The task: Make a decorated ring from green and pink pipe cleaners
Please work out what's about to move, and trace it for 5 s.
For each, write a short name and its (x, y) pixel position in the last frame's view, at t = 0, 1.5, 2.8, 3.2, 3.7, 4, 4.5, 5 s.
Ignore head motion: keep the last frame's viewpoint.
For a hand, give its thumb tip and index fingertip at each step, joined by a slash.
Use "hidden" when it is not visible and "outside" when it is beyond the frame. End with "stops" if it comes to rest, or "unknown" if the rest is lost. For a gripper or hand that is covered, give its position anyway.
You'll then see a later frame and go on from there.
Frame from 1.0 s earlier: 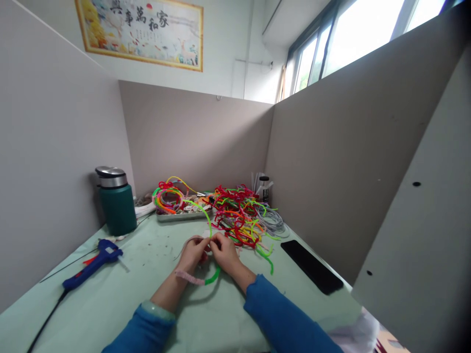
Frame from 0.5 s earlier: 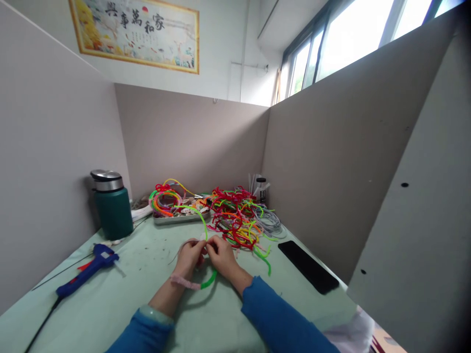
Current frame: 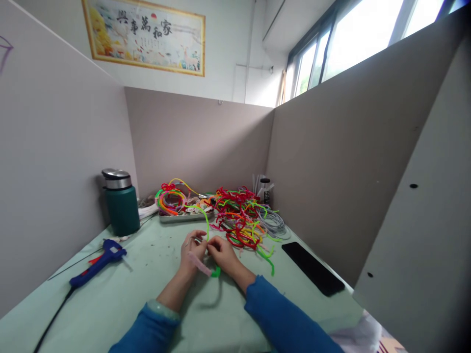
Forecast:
left hand: (204, 242)/(204, 236) (209, 244)/(210, 242) (210, 242)/(209, 250) stops

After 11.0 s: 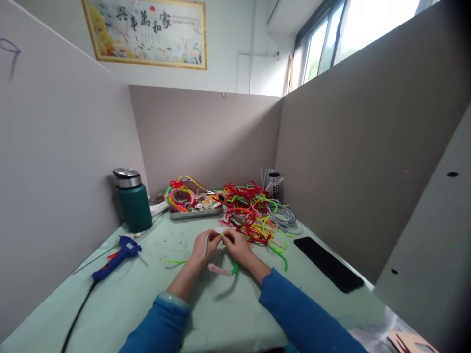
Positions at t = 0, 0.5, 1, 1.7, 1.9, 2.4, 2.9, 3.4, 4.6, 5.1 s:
ring wrapped in green and pink pipe cleaners: (233, 272) (233, 270) (233, 271) (232, 274) (231, 274) (229, 273) (229, 274) (229, 273) (232, 270) (232, 261)
right hand: (224, 237)/(221, 238) (224, 237)/(222, 240) (225, 237)/(223, 239) (224, 238)/(223, 239) (225, 237)/(222, 237) (225, 236)/(222, 235) (224, 236)/(221, 235) (225, 235)/(219, 233) (226, 232)/(222, 233) (228, 228)/(226, 229)

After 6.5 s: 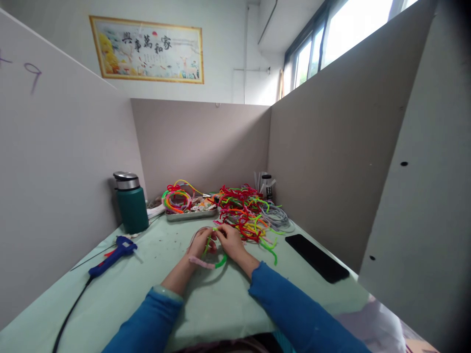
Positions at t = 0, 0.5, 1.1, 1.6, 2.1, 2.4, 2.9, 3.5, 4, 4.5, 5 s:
ring wrapped in green and pink pipe cleaners: (219, 265) (215, 268) (222, 269) (218, 269) (221, 266) (231, 274) (228, 267) stops
left hand: (216, 227)/(215, 233) (213, 227)/(214, 233) (217, 230)/(218, 234) (216, 229)/(216, 233) (216, 228)/(215, 237) (222, 236)/(224, 235) (214, 230)/(217, 229) stops

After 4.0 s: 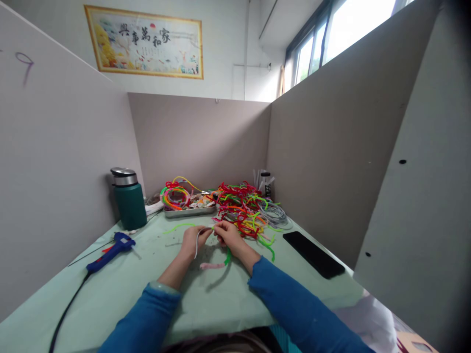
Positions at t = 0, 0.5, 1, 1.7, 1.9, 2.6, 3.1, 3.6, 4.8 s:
ring wrapped in green and pink pipe cleaners: (227, 262) (227, 261) (225, 261) (226, 261) (224, 263) (218, 263) (215, 264) (223, 260) (214, 262)
left hand: (213, 230)/(213, 233) (214, 230)/(212, 236) (214, 228)/(215, 234) (215, 236)/(217, 236) (214, 232)/(213, 231) (210, 226)/(209, 231) (211, 225)/(210, 234) (210, 221)/(215, 227) (208, 218)/(213, 227)
right hand: (214, 228)/(215, 229) (213, 229)/(211, 229) (216, 225)/(217, 229) (215, 226)/(216, 230) (214, 227)/(214, 229) (213, 237)/(211, 232) (214, 231)/(212, 234) (218, 226)/(217, 231) (216, 226)/(218, 230)

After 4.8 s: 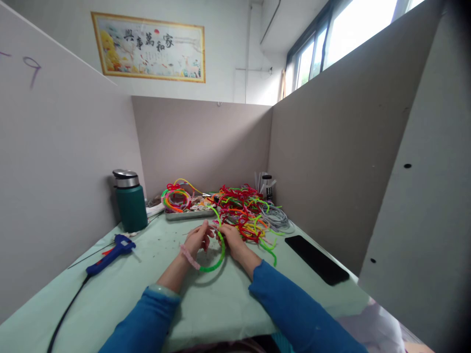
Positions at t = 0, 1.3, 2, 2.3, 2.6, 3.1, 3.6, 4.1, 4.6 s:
ring wrapped in green and pink pipe cleaners: (215, 267) (228, 269) (226, 266) (226, 266) (227, 261) (225, 263) (225, 264) (222, 265) (220, 267)
left hand: (209, 221)/(214, 230) (216, 236)/(218, 232) (211, 230)/(213, 228) stops

